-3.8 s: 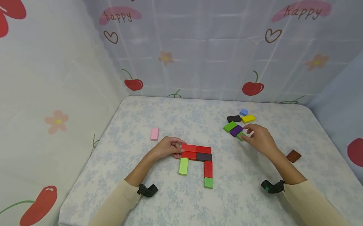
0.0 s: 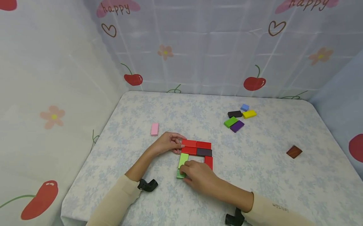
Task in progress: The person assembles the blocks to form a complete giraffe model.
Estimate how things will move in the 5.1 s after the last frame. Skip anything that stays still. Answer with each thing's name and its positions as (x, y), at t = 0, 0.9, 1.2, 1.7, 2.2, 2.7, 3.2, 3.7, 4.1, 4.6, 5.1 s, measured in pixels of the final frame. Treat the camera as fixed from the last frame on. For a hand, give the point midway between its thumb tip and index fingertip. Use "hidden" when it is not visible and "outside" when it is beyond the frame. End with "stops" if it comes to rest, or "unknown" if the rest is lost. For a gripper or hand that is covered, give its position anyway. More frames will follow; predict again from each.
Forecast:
purple block: (237, 126) (237, 126) (237, 126) (237, 126) (237, 126) (235, 127) (224, 137) (218, 147) stops
right hand: (184, 179) (184, 180) (183, 179) (219, 133) (240, 127) (238, 131) (228, 140) (221, 151) (220, 151) (221, 152) (221, 146)

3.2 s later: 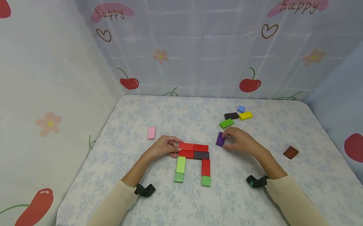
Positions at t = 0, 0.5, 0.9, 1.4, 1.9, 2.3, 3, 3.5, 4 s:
purple block: (221, 139) (215, 149) stops
green rectangular block: (226, 124) (226, 124) (226, 124) (226, 124) (226, 124) (226, 124) (220, 129) (219, 131) (217, 134)
right hand: (225, 142) (219, 153) (218, 154) (218, 154) (218, 148) (231, 127) (224, 134) (223, 128) (220, 132)

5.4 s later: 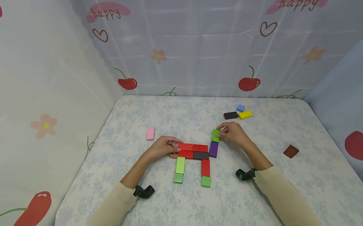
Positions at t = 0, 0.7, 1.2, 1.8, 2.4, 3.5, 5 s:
black block: (231, 116) (231, 116) (231, 116) (230, 115) (227, 118) (222, 122) (218, 125)
right hand: (218, 133) (217, 133) (225, 123) (232, 118) (229, 120) (225, 119) (246, 115)

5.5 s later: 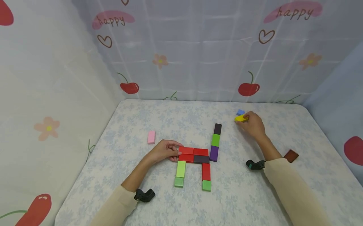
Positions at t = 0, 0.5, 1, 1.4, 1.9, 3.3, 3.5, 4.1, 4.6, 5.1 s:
yellow block: (241, 118) (228, 117) (225, 118) (225, 118) (222, 119) stops
small blue block: (240, 112) (240, 112) (240, 112) (240, 112) (240, 112) (240, 112) (240, 112) (240, 113) (239, 112) (226, 113)
right hand: (243, 120) (230, 119) (229, 116) (228, 117) (225, 116) (223, 117) (225, 116) (243, 109) (242, 112) (233, 111)

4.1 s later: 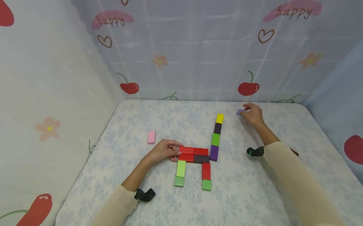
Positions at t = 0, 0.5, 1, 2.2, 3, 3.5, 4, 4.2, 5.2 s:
small blue block: (240, 112) (239, 112) (226, 113) (221, 111) stops
brown block: (295, 152) (295, 152) (295, 152) (295, 152) (295, 152) (295, 152) (295, 152) (295, 152) (281, 151)
right hand: (243, 109) (242, 111) (233, 111) (225, 110) (233, 107) (250, 117) (283, 132) (293, 139) (287, 147)

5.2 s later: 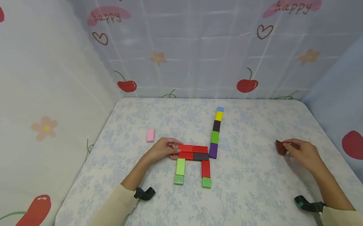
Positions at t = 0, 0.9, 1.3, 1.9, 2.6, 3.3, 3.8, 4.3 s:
brown block: (281, 148) (283, 143) (268, 135) (249, 125) (245, 121) (236, 113) (232, 111) (229, 110)
right hand: (286, 143) (286, 145) (271, 136) (251, 126) (248, 122) (239, 113) (235, 111) (233, 109)

